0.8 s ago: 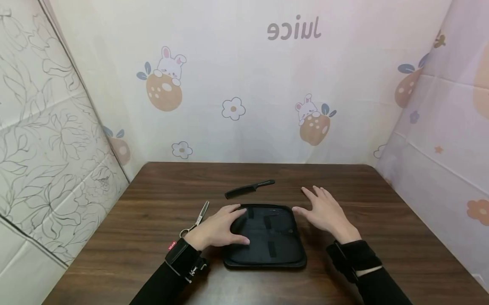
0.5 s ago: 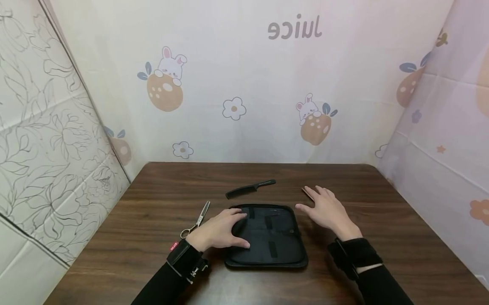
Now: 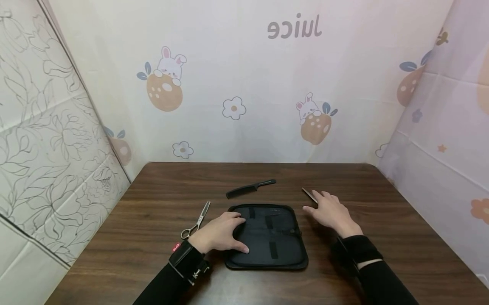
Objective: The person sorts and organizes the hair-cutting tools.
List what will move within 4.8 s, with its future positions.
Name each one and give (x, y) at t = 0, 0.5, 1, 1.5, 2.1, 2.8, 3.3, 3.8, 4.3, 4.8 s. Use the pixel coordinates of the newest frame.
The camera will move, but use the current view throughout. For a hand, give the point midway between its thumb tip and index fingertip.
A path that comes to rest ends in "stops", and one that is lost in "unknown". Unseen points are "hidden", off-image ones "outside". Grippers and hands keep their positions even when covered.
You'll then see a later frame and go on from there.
silver hair-cutting scissors: (316, 202) (316, 202) (319, 203) (319, 204) (319, 206) (316, 207) (312, 207) (302, 207) (294, 207) (288, 206)
right hand: (317, 200) (326, 205) (330, 214) (334, 212) (332, 215) (330, 215) (325, 214) (315, 215) (306, 213) (299, 212)

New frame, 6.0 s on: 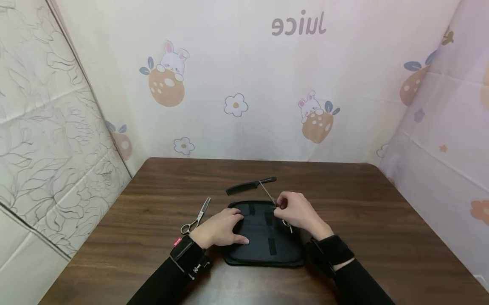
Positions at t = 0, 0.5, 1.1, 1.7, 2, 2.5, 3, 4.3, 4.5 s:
silver hair-cutting scissors: (276, 205) (272, 205) (269, 204) (265, 201) (264, 201) (262, 201) (258, 200) (255, 198) (252, 196)
left hand: (253, 230) (254, 217) (265, 197) (271, 193) (270, 193) (269, 191) stops
right hand: (285, 209) (282, 209) (278, 208) (274, 205) (272, 205) (269, 205) (266, 204) (290, 227) (290, 230)

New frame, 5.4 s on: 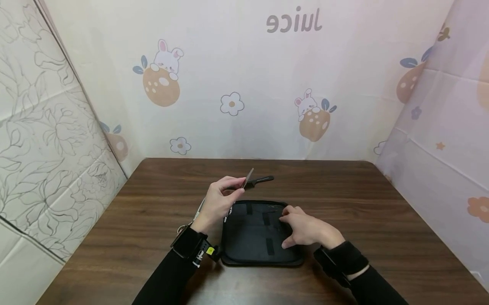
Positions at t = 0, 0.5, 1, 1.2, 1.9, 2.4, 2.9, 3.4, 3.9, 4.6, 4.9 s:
silver hair-cutting scissors: (240, 192) (236, 190) (235, 188) (234, 188) (234, 191) (233, 195) (232, 201) (231, 203) (230, 205) stops
left hand: (253, 186) (250, 185) (249, 185) (248, 186) (245, 192) (243, 196) (242, 202) (240, 204) (237, 206) stops

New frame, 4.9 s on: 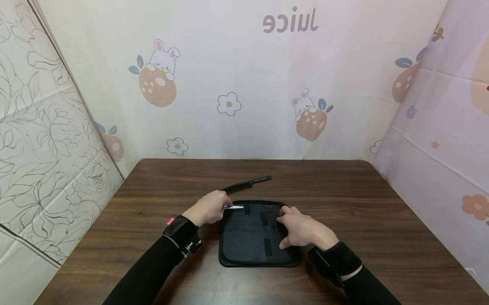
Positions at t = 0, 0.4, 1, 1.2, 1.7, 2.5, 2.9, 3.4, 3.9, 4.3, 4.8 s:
silver hair-cutting scissors: (228, 208) (228, 208) (229, 208) (229, 209) (232, 210) (234, 209) (235, 209) stops
left hand: (234, 208) (236, 210) (237, 209) (238, 210) (242, 211) (244, 210) stops

